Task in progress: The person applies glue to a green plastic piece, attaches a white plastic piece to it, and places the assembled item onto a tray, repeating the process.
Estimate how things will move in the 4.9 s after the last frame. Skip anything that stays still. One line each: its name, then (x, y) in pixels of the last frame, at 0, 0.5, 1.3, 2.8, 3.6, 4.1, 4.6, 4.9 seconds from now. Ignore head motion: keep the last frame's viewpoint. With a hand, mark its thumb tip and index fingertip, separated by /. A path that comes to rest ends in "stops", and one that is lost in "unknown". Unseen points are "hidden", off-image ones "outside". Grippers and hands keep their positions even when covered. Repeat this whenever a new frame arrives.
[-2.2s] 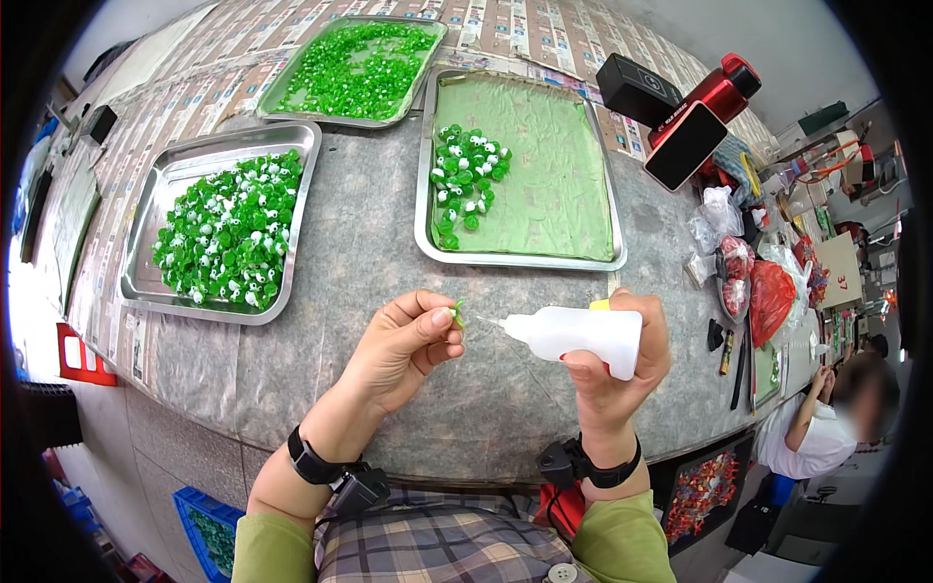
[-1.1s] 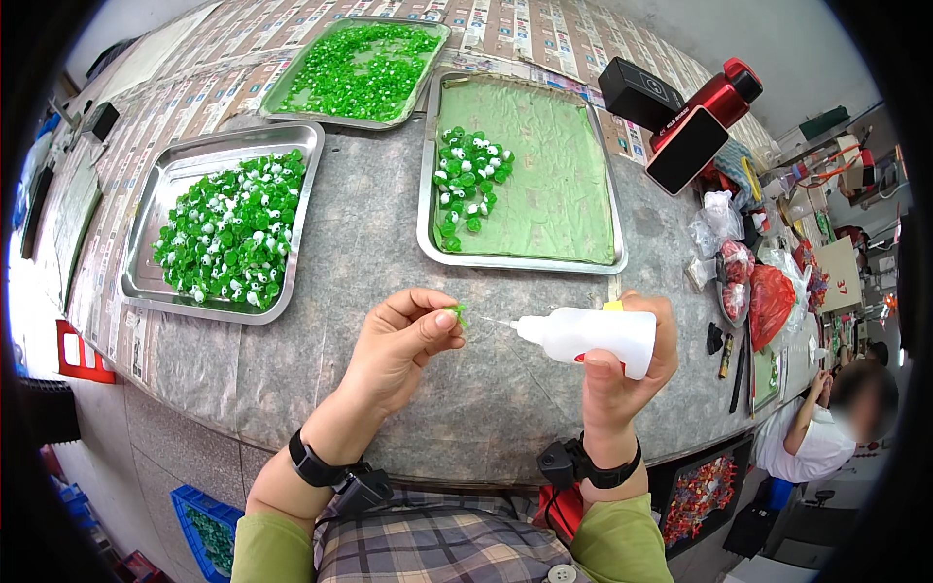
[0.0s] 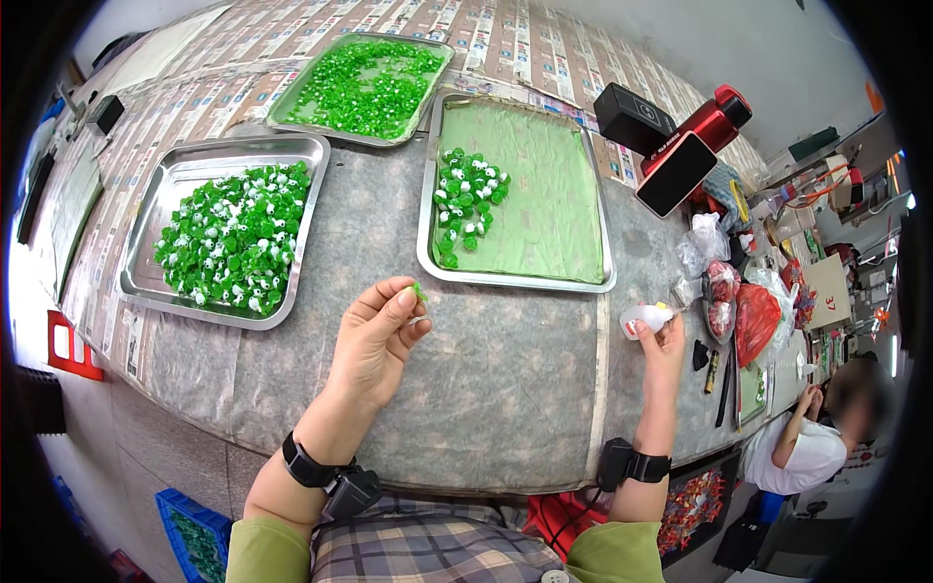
small green plastic piece: (418, 293) (411, 285) (461, 331) (466, 341) hidden hidden hidden hidden
white and green plastic piece: (448, 261) (451, 261) (480, 328) (474, 341) hidden hidden hidden hidden
left hand: (404, 294)/(407, 283) (397, 289)/(401, 279) (449, 325)/(455, 321) (457, 349)/(451, 337) (393, 101)/(361, 87) (399, 98)/(375, 94) (389, 79)/(371, 87) (359, 63)/(356, 73)
right hand: (643, 322)/(660, 304) (463, 260)/(476, 257) (488, 342)/(483, 318) (485, 339)/(471, 314) (478, 337)/(474, 321) (473, 343)/(470, 326) stops

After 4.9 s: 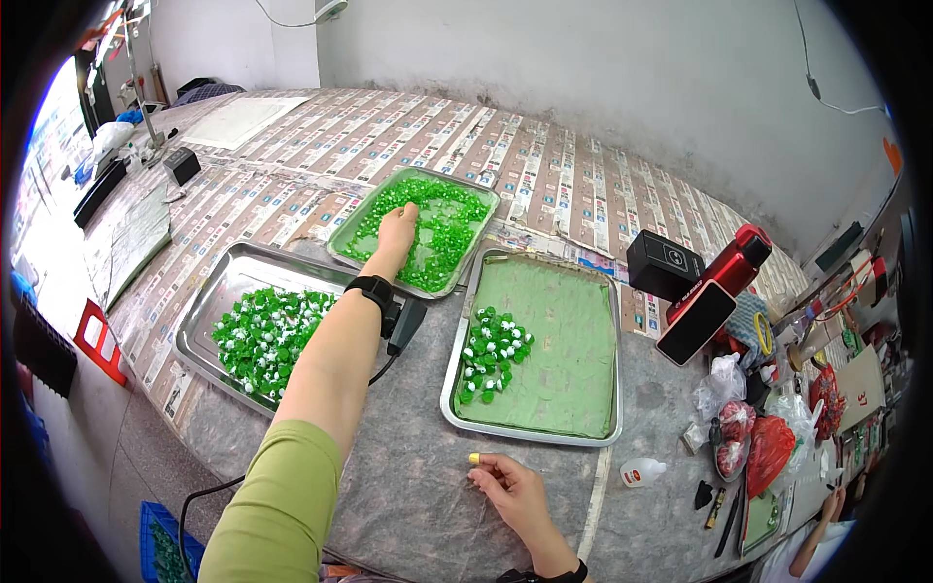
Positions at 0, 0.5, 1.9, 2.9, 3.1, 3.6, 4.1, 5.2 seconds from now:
white glue bottle: (641, 471) (641, 471) (641, 471) (641, 471) (641, 471) (641, 471) (650, 460) (534, 508)
handful of green plastic pieces: (413, 233) (404, 294) (440, 477) (428, 458) stops
small green plastic piece: hidden hidden hidden (471, 484) (470, 488) (445, 462) (448, 461) (459, 475)
left hand: (412, 205)/(410, 212) (410, 247)/(418, 267) (444, 509)/(450, 452) (464, 478)/(473, 478) (463, 485)/(473, 480) (442, 459)/(449, 459) (438, 459)/(453, 449) (449, 471)/(453, 469)
right hand: (476, 474)/(477, 461) (477, 471)/(478, 459) (464, 471)/(473, 464) (478, 489)/(480, 478) (480, 487)/(483, 478) (638, 478)/(646, 470) (636, 465)/(650, 449) (502, 525)/(560, 493)

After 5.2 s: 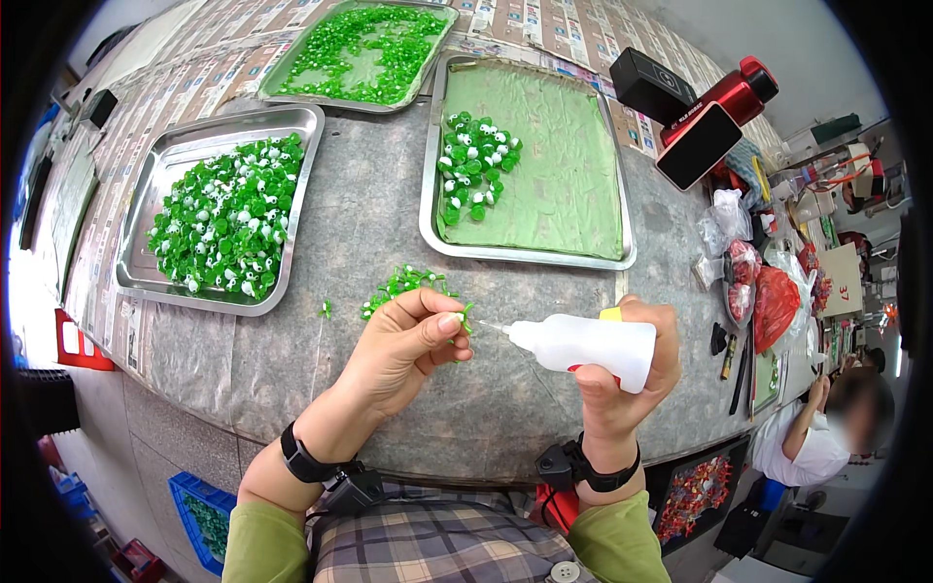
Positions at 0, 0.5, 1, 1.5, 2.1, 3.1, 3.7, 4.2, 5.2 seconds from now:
white glue bottle: (590, 347) (591, 335) (592, 344) (691, 277) hidden (678, 306) stops
small green plastic piece: (464, 318) (462, 315) (458, 314) (450, 306) (447, 302) (472, 316) (472, 325) (482, 335) hidden
left hand: (450, 315)/(454, 312) (445, 314)/(452, 316) (447, 315)/(449, 301) (442, 309)/(442, 295) (433, 302)/(435, 291) (456, 316)/(457, 305) (465, 333)/(463, 322) (474, 341)/(470, 330) (331, 317)/(331, 303)
right hand: (545, 381)/(614, 322) (560, 367)/(617, 315) (557, 373)/(612, 322) (685, 284)/(696, 265) (625, 260)/(637, 244) (503, 333)/(498, 301) (500, 333)/(491, 314) (505, 331)/(489, 313) (718, 323)/(715, 300)

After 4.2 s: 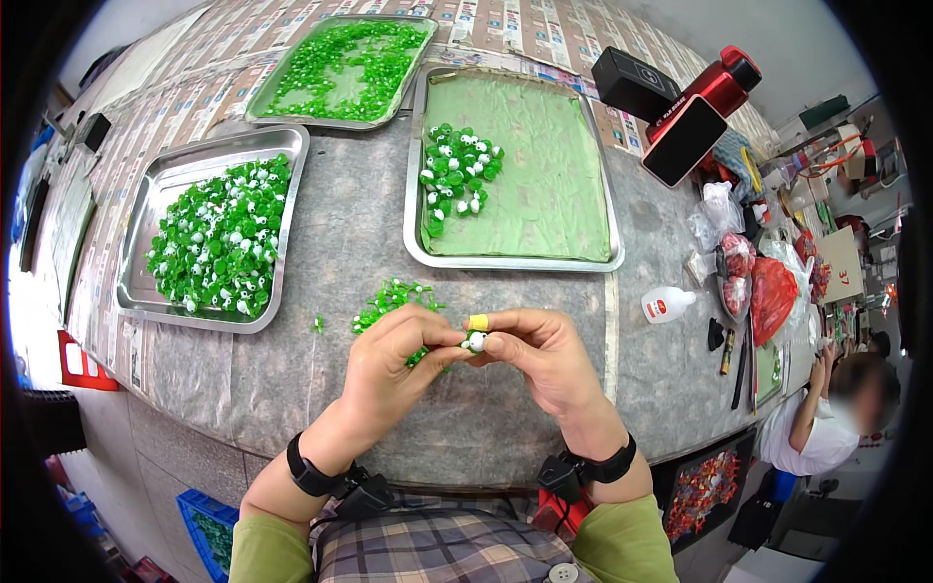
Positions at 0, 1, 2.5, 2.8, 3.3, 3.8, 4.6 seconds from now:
white glue bottle: (666, 303) (666, 303) (561, 349) (553, 348) (576, 344) (554, 347) (661, 311)
small green plastic piece: (316, 322) hidden (437, 330) (438, 330) (438, 327) (433, 329) (422, 313)
left hand: (459, 350)/(454, 340) (322, 332)/(322, 318) (416, 329)/(424, 323) (419, 328)/(424, 326) (418, 328)/(423, 325) (418, 328)/(418, 314) (407, 317)/(411, 306)
right hand: (489, 340)/(473, 322) (707, 319)/(703, 296) (514, 383)/(576, 326) (514, 380)/(572, 324) (546, 371)/(594, 320) (534, 375)/(576, 324) (694, 297)/(719, 282)

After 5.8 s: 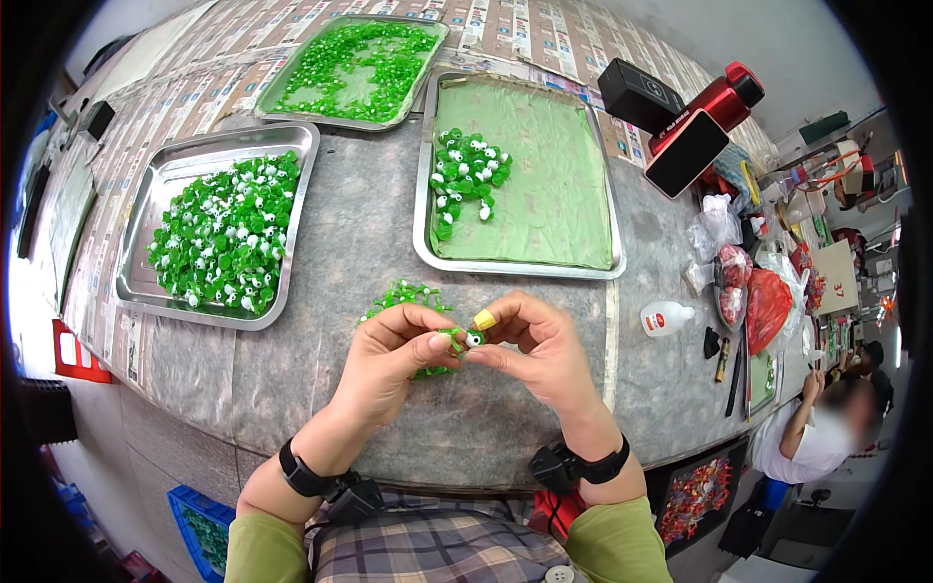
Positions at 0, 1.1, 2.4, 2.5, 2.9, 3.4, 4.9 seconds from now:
white glue bottle: (665, 318) (665, 318) (665, 318) (665, 318) (665, 318) (665, 318) (567, 353)
small green plastic piece: (453, 340) (457, 337) (355, 282) (277, 251) hidden hidden hidden
white and green plastic piece: (474, 338) (473, 337) (367, 275) (294, 246) hidden hidden hidden
small green plastic piece: hidden hidden hidden hidden (434, 297) (447, 327) (445, 336)
left hand: (441, 337)/(447, 325) (442, 338)/(445, 330) (357, 299)/(342, 284) (295, 270)/(268, 249) (400, 315)/(400, 285) (438, 329)/(452, 316) (427, 334)/(434, 327)
right hand: (477, 356)/(484, 329) (484, 347)/(481, 324) (470, 304)/(463, 285) (462, 297)/(463, 285) (451, 307)/(458, 298) (707, 319)/(719, 314) (530, 389)/(587, 327)

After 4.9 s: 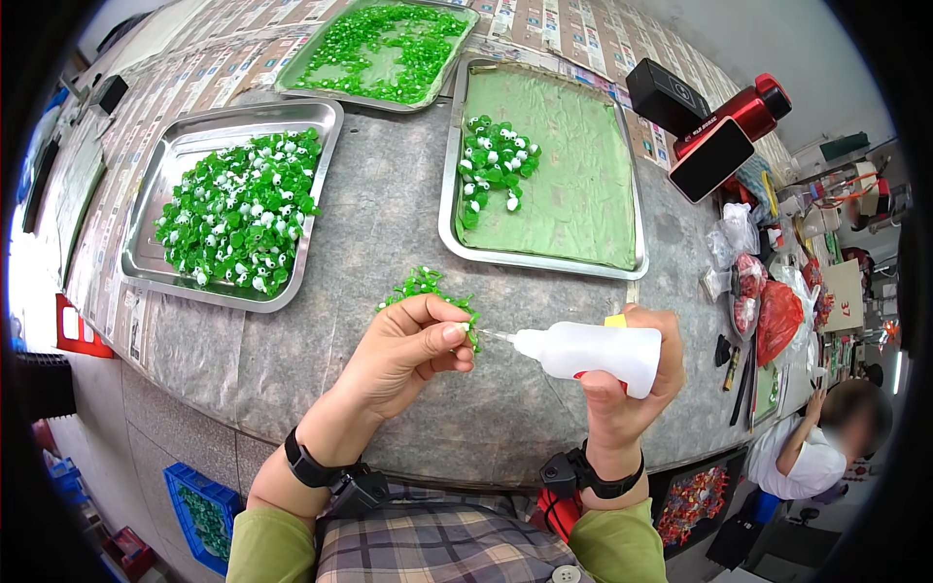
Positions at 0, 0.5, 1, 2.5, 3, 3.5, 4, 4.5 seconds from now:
white glue bottle: (598, 354) (614, 345) (605, 351) (689, 327) stops
small green plastic piece: (471, 329) (470, 326) (466, 321) hidden (490, 346) (476, 326) (477, 329) (484, 336)
white and green plastic piece: (512, 203) (512, 203) (512, 203) (526, 209) (495, 321) (498, 326) stops
right hand: (564, 390)/(621, 329) (612, 380)/(636, 320) (583, 380)/(625, 327) (523, 219)/(527, 205) (511, 321)/(503, 304) (505, 342)/(503, 313) (501, 341)/(498, 316) (503, 339)/(490, 315)

